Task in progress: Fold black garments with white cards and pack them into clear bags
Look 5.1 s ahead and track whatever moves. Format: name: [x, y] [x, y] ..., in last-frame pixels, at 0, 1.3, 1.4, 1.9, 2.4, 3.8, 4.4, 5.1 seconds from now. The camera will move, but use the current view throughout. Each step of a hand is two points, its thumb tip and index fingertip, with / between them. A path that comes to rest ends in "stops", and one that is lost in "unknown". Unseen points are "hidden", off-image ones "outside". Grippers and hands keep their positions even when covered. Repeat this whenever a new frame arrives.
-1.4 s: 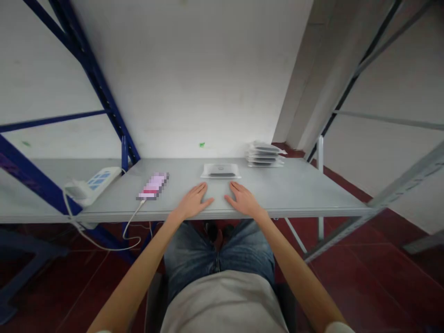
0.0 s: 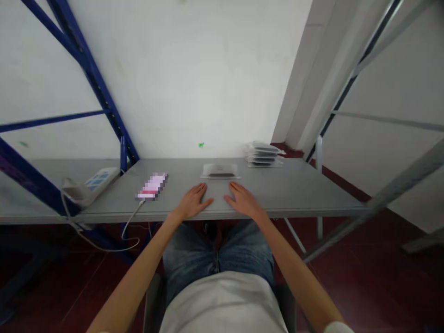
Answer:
frosted clear zip bag: [220, 171] [220, 171] [220, 171] [219, 169] [259, 120] [266, 144] stops
right hand: [225, 196]/[227, 184] [226, 195]/[226, 184] [226, 190]/[224, 179] [221, 173]/[214, 167] [265, 116]/[262, 113] [221, 197]/[222, 186] stops

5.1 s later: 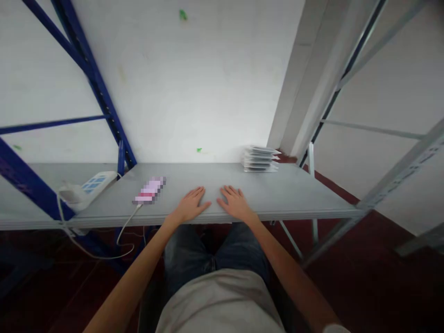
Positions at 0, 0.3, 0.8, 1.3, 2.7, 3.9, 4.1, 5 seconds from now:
frosted clear zip bag: [262, 149] [262, 149] [262, 149] [262, 149] [262, 149] [258, 148] [242, 156] [203, 185]
left hand: [210, 203]/[206, 190] [210, 203]/[206, 190] [210, 202]/[205, 190] [210, 203]/[206, 190] [184, 180]/[176, 176] [193, 193]/[193, 192] [193, 193]/[193, 185] [218, 196]/[218, 195]
right hand: [218, 199]/[220, 189] [218, 199]/[220, 189] [218, 200]/[220, 189] [218, 199]/[220, 189] [218, 200]/[220, 190] [267, 151]/[264, 149] [245, 161]/[240, 157] [220, 194]/[216, 193]

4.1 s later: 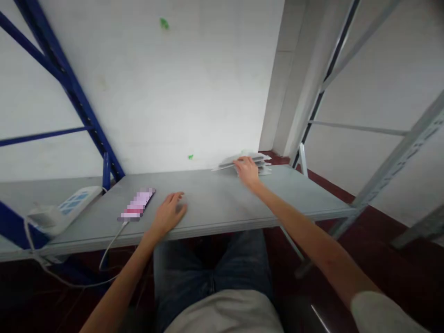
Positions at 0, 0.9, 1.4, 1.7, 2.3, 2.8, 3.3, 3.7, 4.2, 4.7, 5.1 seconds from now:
frosted clear zip bag: [234, 162] [195, 196] [208, 195] [214, 194] [215, 200] [216, 198] [217, 200] [216, 201] [193, 194] [215, 194] [215, 193]
black garment: hidden hidden hidden hidden hidden hidden hidden hidden [240, 200] [217, 212] [207, 210]
left hand: [185, 205]/[185, 196] [211, 207]/[212, 206] [200, 201]/[200, 202] [193, 203]/[193, 205] [217, 214]/[212, 196] [217, 219]/[211, 199] [212, 215]/[212, 202] [209, 214]/[214, 205] [183, 202]/[186, 201] [195, 210]/[206, 202] [202, 209]/[208, 202]
right hand: [238, 166]/[233, 163] [214, 205]/[209, 204] [222, 196]/[219, 196] [237, 190]/[233, 187] [229, 201]/[228, 201] [225, 198]/[226, 191] [225, 198]/[223, 191] [226, 199]/[225, 192] [250, 193]/[246, 188] [217, 202]/[217, 197] [215, 207]/[212, 201]

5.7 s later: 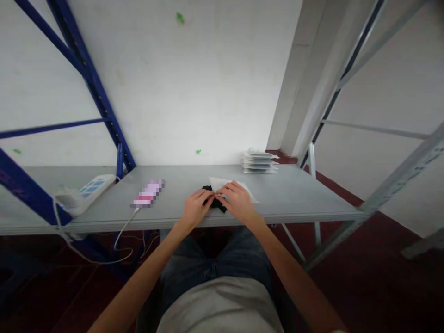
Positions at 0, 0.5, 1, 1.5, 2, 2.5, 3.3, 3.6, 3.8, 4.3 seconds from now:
frosted clear zip bag: [232, 187] [228, 183] [252, 181] [285, 186] [290, 188] stops
black garment: [215, 200] [215, 200] [218, 194] [209, 191] [210, 193] [221, 191] [219, 198] stops
left hand: [213, 195]/[215, 196] [199, 187]/[200, 188] [219, 207]/[215, 197] [195, 187]/[194, 188] [197, 195]/[198, 189] [190, 190]/[189, 179] [190, 203]/[188, 204] [191, 196]/[194, 192] [188, 186]/[189, 187] [209, 196]/[210, 195]
right hand: [218, 195]/[215, 194] [249, 182]/[247, 183] [260, 191]/[257, 188] [290, 191]/[290, 189] [225, 198]/[221, 194] [253, 189]/[251, 180] [262, 203]/[256, 201] [253, 194]/[246, 188] stops

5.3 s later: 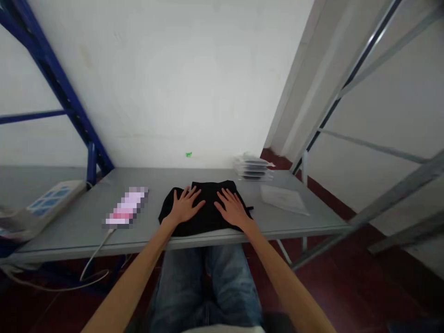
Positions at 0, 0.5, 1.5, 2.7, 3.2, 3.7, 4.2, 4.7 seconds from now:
black garment: [206, 206] [212, 200] [206, 221] stops
clear bag with black garment: [253, 161] [253, 161] [219, 185] [205, 201] [215, 200] [215, 200] [213, 202] [211, 202]
left hand: [203, 202]/[203, 191] [203, 198]/[202, 185] [201, 209]/[197, 190] [213, 209]/[214, 209] [194, 209]/[195, 209] [194, 209]/[195, 210] [197, 213]/[197, 214] [207, 221]/[209, 219]
right hand: [215, 203]/[215, 192] [226, 190]/[228, 177] [235, 189]/[227, 181] [230, 206]/[226, 205] [244, 199]/[241, 199] [247, 198]/[243, 196] [233, 206]/[225, 206] [223, 215]/[218, 204]

